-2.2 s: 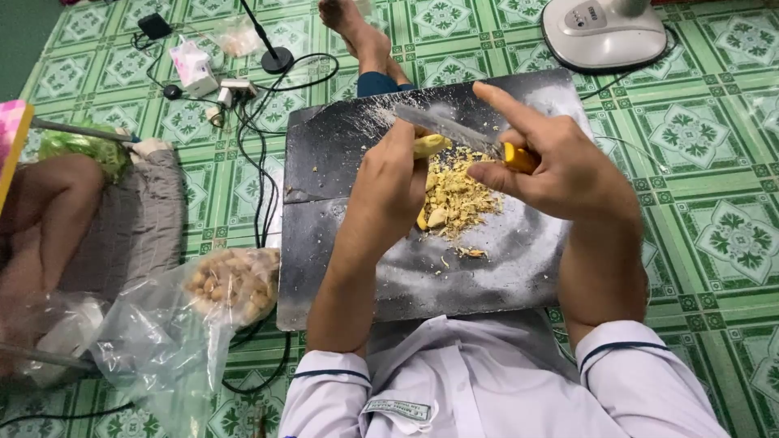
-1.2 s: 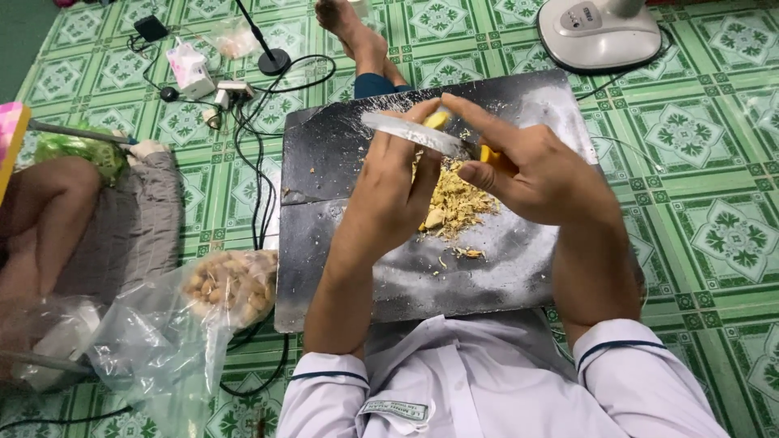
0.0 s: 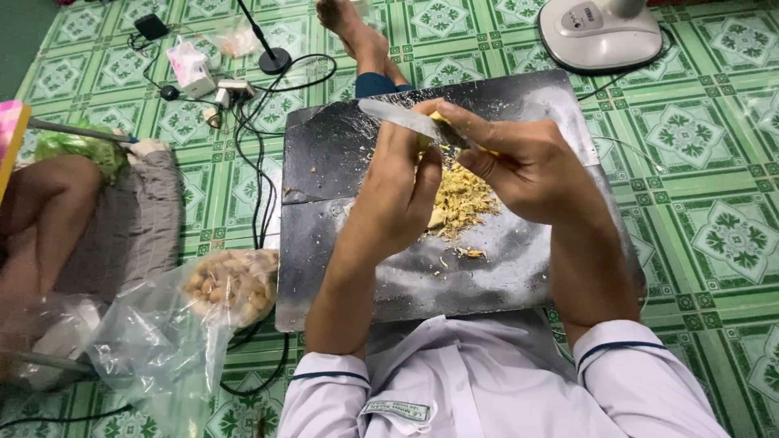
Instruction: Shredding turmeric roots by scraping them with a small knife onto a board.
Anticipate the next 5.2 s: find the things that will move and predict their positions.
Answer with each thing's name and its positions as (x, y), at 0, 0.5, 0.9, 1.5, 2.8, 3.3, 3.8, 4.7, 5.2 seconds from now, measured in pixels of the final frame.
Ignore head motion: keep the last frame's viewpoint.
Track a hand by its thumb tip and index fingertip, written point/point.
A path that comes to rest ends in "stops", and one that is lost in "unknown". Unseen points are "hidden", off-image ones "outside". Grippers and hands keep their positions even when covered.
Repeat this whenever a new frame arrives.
small knife with yellow handle: (453, 136) (483, 118) (480, 119) (497, 130) (462, 174) (459, 163) (450, 150) (459, 165) (454, 167)
peeled yellow turmeric root piece: (431, 131) (429, 155) (441, 181) (439, 164) (427, 152) (436, 152) (426, 162) (433, 150) (435, 153)
left hand: (433, 156)/(441, 103) (442, 157)/(435, 154) (455, 181)/(439, 174) (449, 169)/(448, 151) (437, 176)/(441, 117) (442, 178)/(452, 117) (439, 180)/(459, 140) (433, 180)/(454, 141) (435, 170)/(460, 122)
right hand: (458, 161)/(444, 114) (471, 134)/(495, 56) (469, 137)/(497, 56) (496, 150)/(505, 70) (461, 196)/(455, 126) (466, 179)/(447, 142) (465, 159)/(437, 135) (463, 176)/(445, 125) (460, 176)/(437, 147)

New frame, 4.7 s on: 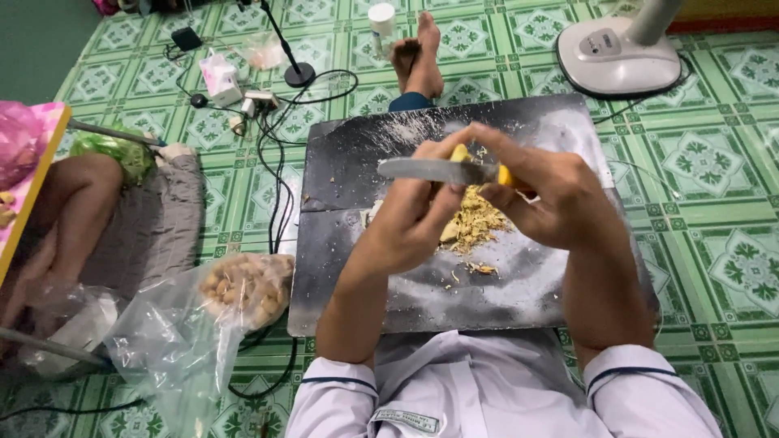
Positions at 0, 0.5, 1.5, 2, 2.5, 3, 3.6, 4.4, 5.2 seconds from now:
peeled yellow turmeric root piece: (458, 158) (461, 161) (460, 176) (465, 174) (461, 161) (454, 159) stops
left hand: (456, 187)/(479, 150) (460, 177)/(487, 133) (457, 179)/(496, 161) (452, 178)/(490, 179) (454, 167)/(478, 164) (463, 168)/(472, 123) stops
right hand: (485, 185)/(471, 134) (483, 185)/(462, 155) (493, 186)/(471, 163) (493, 191)/(471, 169) (488, 179)/(469, 151) (492, 175)/(474, 144) stops

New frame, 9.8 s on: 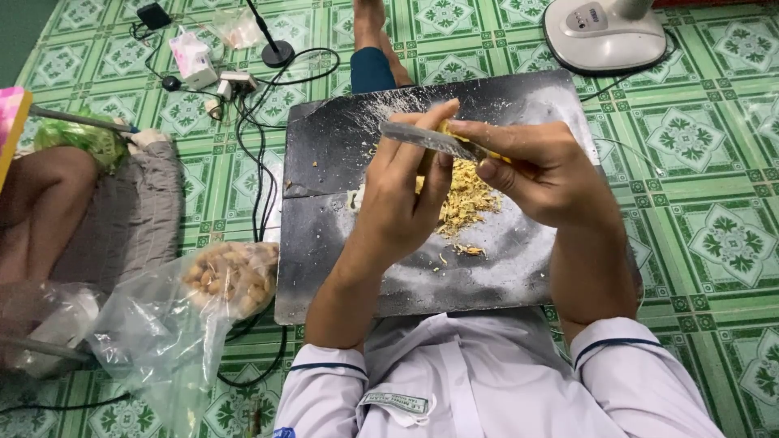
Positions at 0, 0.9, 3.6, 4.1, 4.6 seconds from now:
small knife with yellow handle: (471, 151) (470, 154) hidden hidden (736, 142)
left hand: (445, 151)/(453, 101) (442, 151)/(449, 102) (433, 148)/(435, 102) stops

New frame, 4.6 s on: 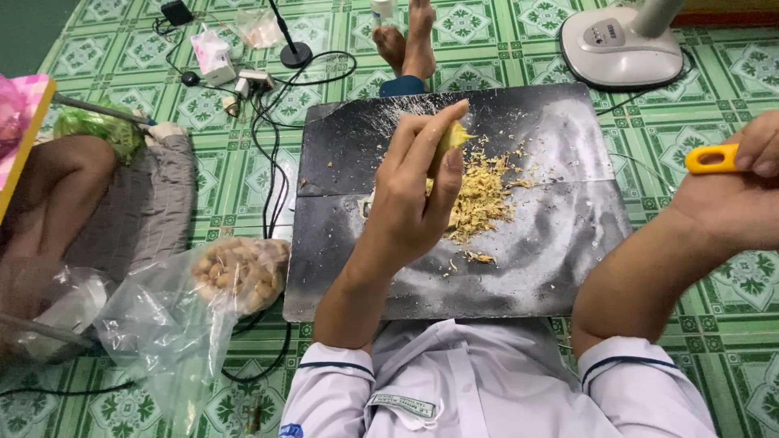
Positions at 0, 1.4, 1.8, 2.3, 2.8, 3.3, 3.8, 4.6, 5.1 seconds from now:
small knife with yellow handle: (752, 157) (753, 151) (665, 108) (490, 172) (486, 165) (565, 134) (484, 168) (491, 168) (492, 180)
peeled yellow turmeric root piece: (449, 141) (454, 140) (458, 140) (469, 151) (467, 150) (465, 145) hidden hidden (478, 168)
left hand: (457, 150)/(463, 105) (464, 148)/(470, 104) (466, 149)/(472, 103) (472, 166)/(485, 115) (469, 164)/(487, 123) (464, 151)/(489, 125) (468, 169)/(503, 165) (476, 174)/(507, 139) (473, 197)/(510, 160)
right hand: outside outside (671, 120)/(687, 33) (493, 187)/(478, 126) (489, 173)/(469, 136) (557, 145)/(552, 100) (487, 180)/(471, 145) (495, 173)/(487, 147) (494, 182)/(489, 157)

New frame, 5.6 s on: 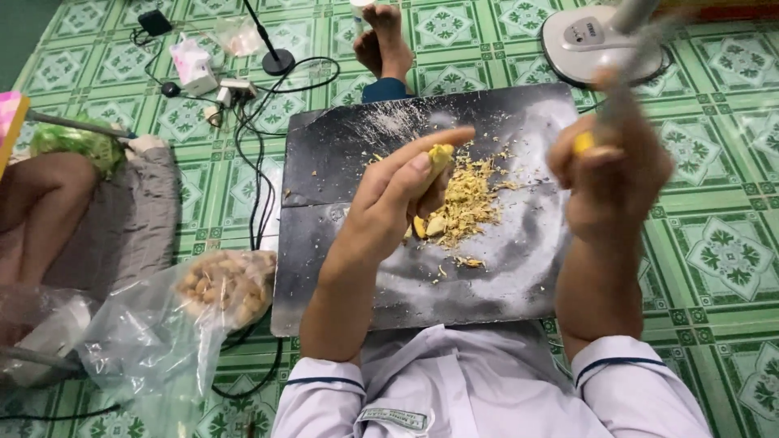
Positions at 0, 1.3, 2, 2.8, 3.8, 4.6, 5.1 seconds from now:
small knife with yellow handle: (606, 119) (503, 148) (479, 138) (447, 174) (448, 172) (452, 172) (473, 175)
peeled yellow turmeric root piece: (437, 159) (435, 165) (441, 156) (436, 184) stops
left hand: (429, 162)/(465, 132) (421, 152)/(435, 143) (437, 153)/(442, 152) (434, 163)/(439, 157) (438, 182)/(439, 155) (436, 172)/(440, 174) (435, 168)/(441, 171)
right hand: (600, 157)/(608, 78) (501, 170)/(493, 127) (480, 148)/(479, 108) (448, 186)/(443, 150) (450, 178)/(442, 155) (448, 182)/(448, 145) (461, 173)/(463, 138)

